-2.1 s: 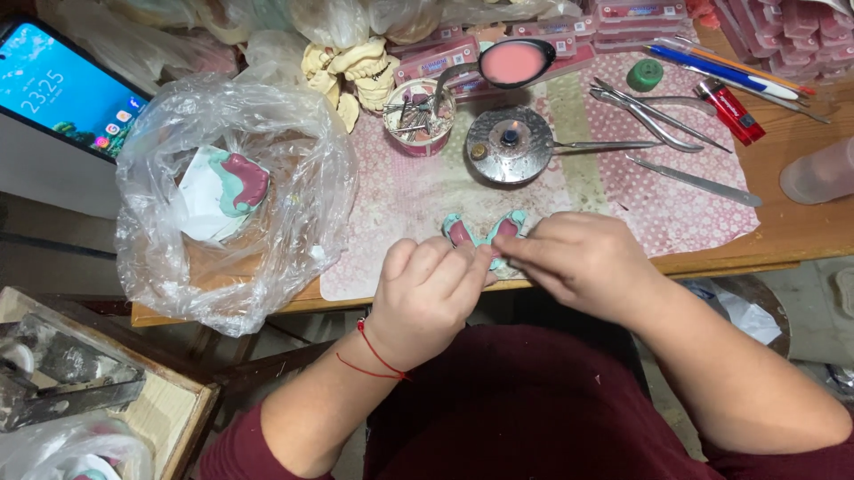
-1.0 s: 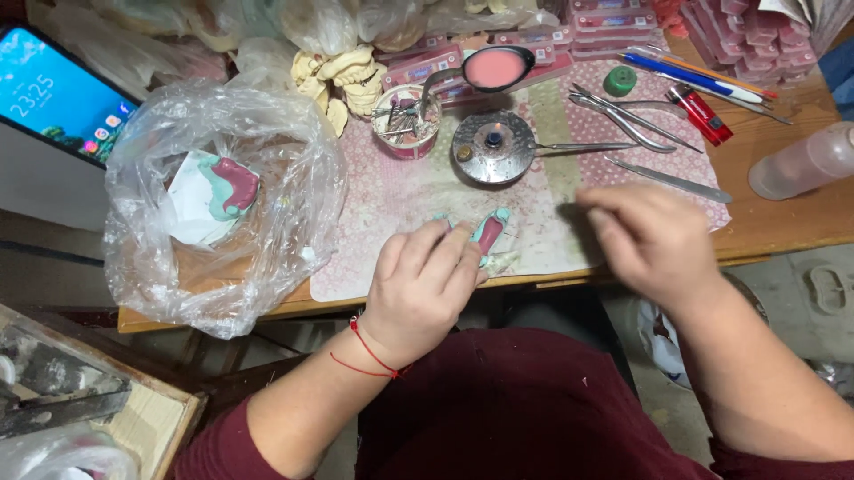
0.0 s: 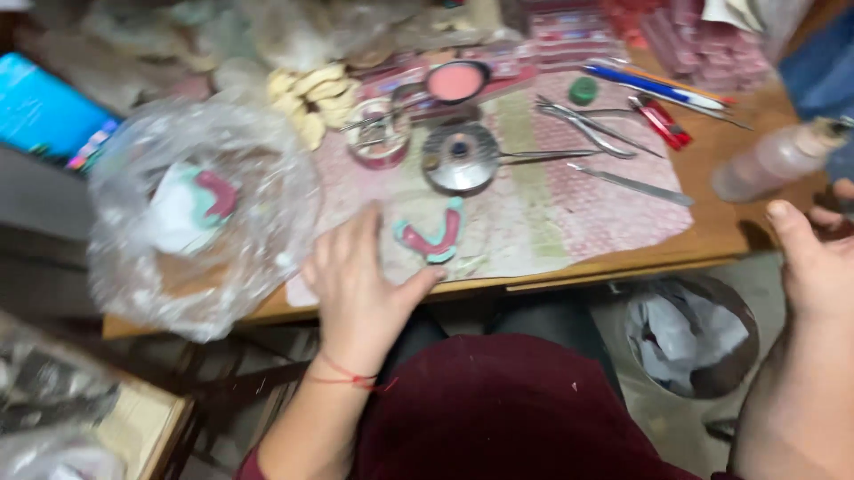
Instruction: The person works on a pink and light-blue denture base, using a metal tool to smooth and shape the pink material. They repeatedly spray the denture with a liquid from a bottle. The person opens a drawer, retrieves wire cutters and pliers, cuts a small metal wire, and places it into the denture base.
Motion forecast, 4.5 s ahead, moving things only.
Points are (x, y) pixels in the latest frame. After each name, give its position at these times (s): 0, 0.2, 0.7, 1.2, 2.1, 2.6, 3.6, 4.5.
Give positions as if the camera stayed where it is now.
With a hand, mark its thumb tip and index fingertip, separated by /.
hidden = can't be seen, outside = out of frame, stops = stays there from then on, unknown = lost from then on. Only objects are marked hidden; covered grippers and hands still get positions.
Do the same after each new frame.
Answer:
translucent plastic torch bottle: (771, 160) (766, 162) (555, 261) (499, 278) (649, 210) (777, 163) stops
left hand: (441, 275)/(374, 207) (457, 273)/(394, 215) (452, 260)/(394, 201) (451, 246)/(386, 195) (444, 271)/(399, 209) (441, 270)/(403, 227) (433, 262)/(411, 248) (442, 291)/(435, 285)
right hand: (780, 206)/(836, 188) (727, 177)/(771, 139) (541, 296)/(553, 236) (491, 311)/(495, 249) (622, 238)/(660, 185) (795, 180)/(819, 158) (458, 297)/(449, 260) (648, 208)/(626, 184)

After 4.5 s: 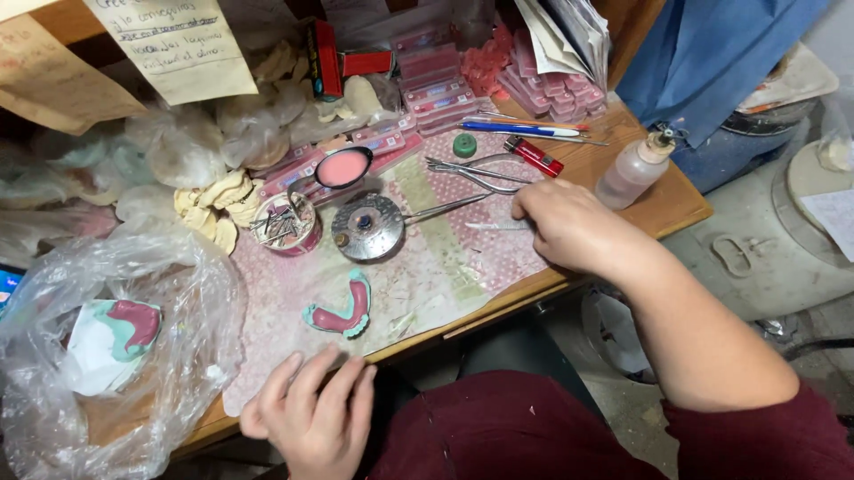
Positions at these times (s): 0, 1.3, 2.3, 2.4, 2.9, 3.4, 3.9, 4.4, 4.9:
flat metal scalpel: (514, 225) (486, 171) stops
red and black wire cutters: hidden (576, 344) (630, 336) (638, 336) (686, 334) (647, 388) (627, 327) (638, 322) (631, 327)
loop of thin metal wire: hidden hidden (511, 330) (517, 329) (530, 372) (540, 381) (538, 360) (547, 348) (557, 372)
left hand: (368, 363)/(358, 359) (306, 442)/(282, 414) (504, 379)/(502, 376) (504, 372)/(503, 369) (517, 345)/(521, 338) (532, 339)/(543, 338) (502, 359)/(508, 335) (527, 373)/(513, 339) (529, 377)/(549, 364)
right hand: (541, 232)/(517, 216) outside (641, 381)/(638, 366) (630, 376)/(642, 366) (644, 360)/(640, 358) (586, 391)/(599, 367) (586, 365)/(598, 360) (594, 361)/(610, 362) (593, 367)/(605, 368)

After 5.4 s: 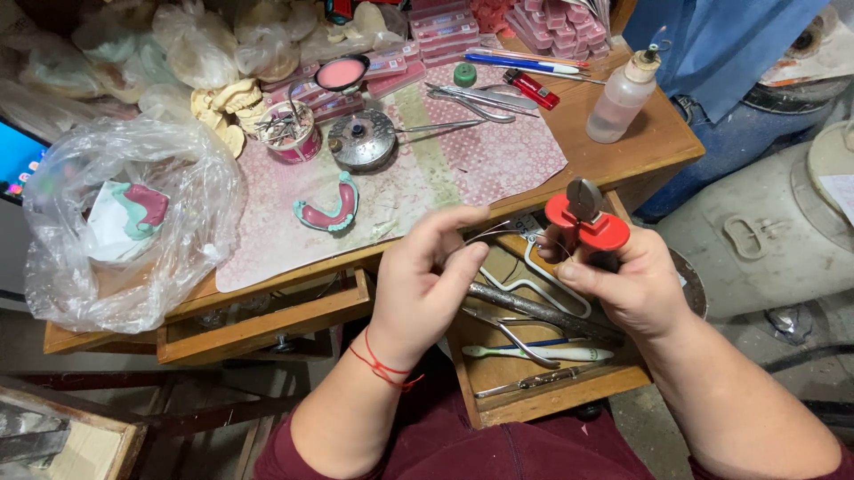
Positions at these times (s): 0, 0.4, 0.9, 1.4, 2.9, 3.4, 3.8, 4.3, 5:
red and black wire cutters: (587, 223) (580, 225) (582, 221) (588, 213) (550, 291) (547, 291) (547, 292) (558, 314) (628, 336)
loop of thin metal wire: (515, 256) (514, 256) (513, 260) (516, 252) (434, 247) (434, 248) (435, 250) (431, 263) (520, 271)
left hand: (481, 250)/(484, 215) (482, 244)/(503, 224) (483, 255)/(488, 221) (446, 241)/(472, 247) (495, 293)/(513, 260) (490, 303)/(515, 262) (490, 308)/(515, 266) (530, 310)/(528, 311) (554, 339)/(551, 355)
right hand: (555, 276)/(571, 280) (548, 278)/(563, 278) (552, 274)/(568, 275) (553, 263)/(571, 268) (591, 327)/(536, 290) (588, 326)/(547, 309) (585, 325)/(547, 311) (586, 326)/(547, 286) (685, 379)/(653, 326)

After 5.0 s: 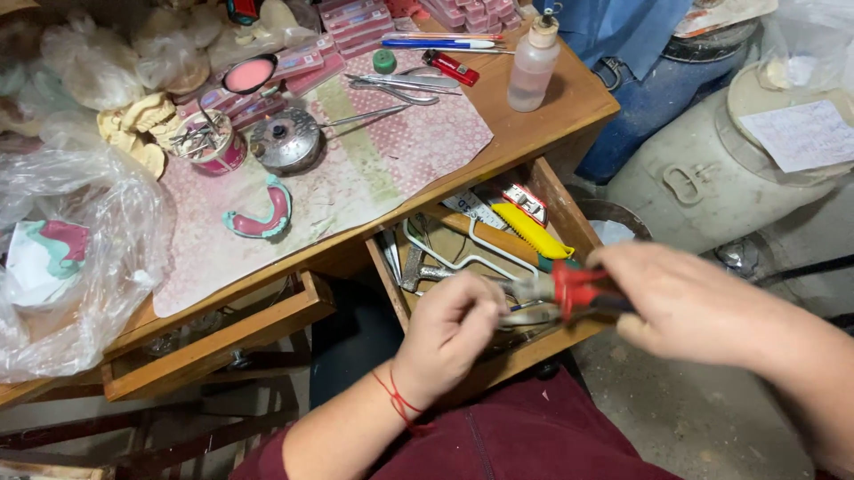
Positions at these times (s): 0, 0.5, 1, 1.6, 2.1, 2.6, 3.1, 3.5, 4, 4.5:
flat metal scalpel: (407, 83) (407, 83) (407, 83) (407, 83) (407, 83) (410, 61) (414, 35) (393, 73) stops
red and black wire cutters: (571, 289) (506, 218) (500, 209) hidden hidden hidden hidden hidden hidden hidden
short piece of metal wire: (504, 301) hidden hidden (207, 293) (200, 278) (199, 268) (186, 257) (238, 204) (245, 186) (266, 178)
silver steel pliers: (395, 88) (395, 88) (395, 88) (395, 88) (394, 88) (388, 85) (407, 80) (319, 112) (313, 91) (305, 129)
left hand: (494, 302)/(494, 318) (471, 288)/(466, 281) (347, 334)/(341, 349) (192, 301)/(196, 291) (186, 287)/(191, 280) (185, 273)/(191, 268) (179, 268)/(177, 265) (233, 214)/(225, 212) (234, 196)/(237, 189) (256, 194)/(254, 190)
right hand: (628, 320)/(595, 276) (510, 261)/(526, 198) (554, 309)/(546, 238) (435, 177)/(447, 170) (419, 87)/(404, 84) (410, 104)/(426, 106) (432, 85)/(431, 75) (331, 162)/(331, 186) (318, 116)/(323, 165) (296, 174)/(298, 178)

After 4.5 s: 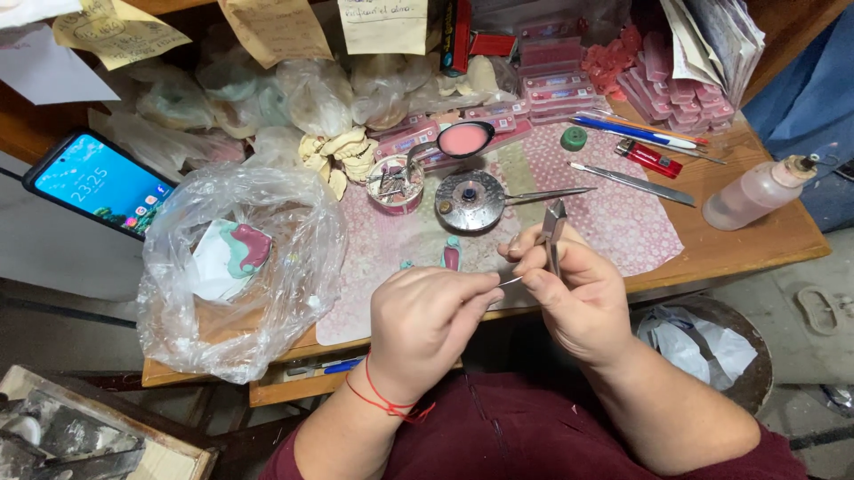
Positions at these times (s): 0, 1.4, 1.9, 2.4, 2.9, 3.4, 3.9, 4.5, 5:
short piece of metal wire: (511, 280) (514, 325) (515, 323) (513, 318) (521, 307) (523, 298) (521, 307) (424, 285) (426, 286)
silver steel pliers: (552, 235) (529, 316) (525, 315) (520, 319) (514, 320) (522, 312) (519, 320) (568, 198) (606, 170)
left hand: (498, 293)/(494, 287) (498, 332)/(496, 326) (498, 328)/(498, 325) (500, 327)/(498, 325) (499, 327)/(501, 322) (510, 330)/(512, 312) (504, 329)/(509, 325) (415, 293)/(416, 288) (415, 291)/(420, 281)
right hand: (531, 276)/(523, 274) (511, 321)/(507, 339) (513, 321)/(501, 326) (503, 320)/(490, 315) (494, 323)/(485, 309) (503, 322)/(495, 312) (504, 318)/(498, 316) (573, 225)/(578, 226) (601, 188)/(618, 164)

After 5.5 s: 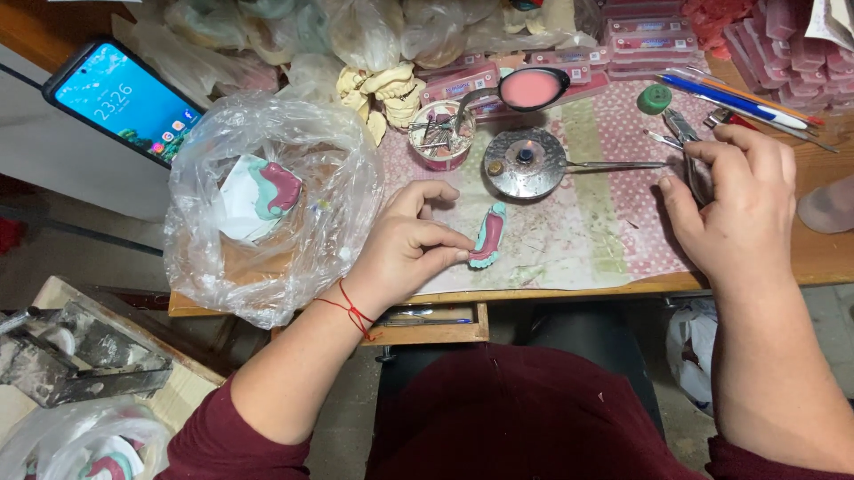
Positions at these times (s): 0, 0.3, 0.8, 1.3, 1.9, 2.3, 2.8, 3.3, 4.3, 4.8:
pink and light-blue denture model: (482, 241) (482, 241) (482, 241) (482, 241) (504, 243) (513, 244) (513, 242) (511, 241) (484, 252) (484, 252)
translucent plastic torch bottle: (829, 208) (829, 208) (825, 209) (823, 210) (614, 294) (581, 300) (554, 309) (574, 293) (832, 201) (832, 201)
short piece of metal wire: (476, 251) (473, 248) (406, 240) hidden hidden hidden hidden hidden (404, 238) (422, 260)
left hand: (468, 254)/(473, 246) (466, 252)/(469, 243) (393, 254)/(399, 242) (499, 290)/(429, 220) (523, 273)/(462, 209) (530, 275)/(470, 206) (521, 275)/(475, 206) (526, 271)/(468, 208) (443, 275)/(390, 229) (432, 274)/(421, 262)
right hand: (666, 176)/(696, 148) (668, 177)/(699, 149) (747, 202)/(748, 179) (830, 188)/(840, 161) (577, 323)/(607, 248) (550, 323)/(577, 254) (530, 329)/(552, 262) (548, 315)/(570, 253) unknown

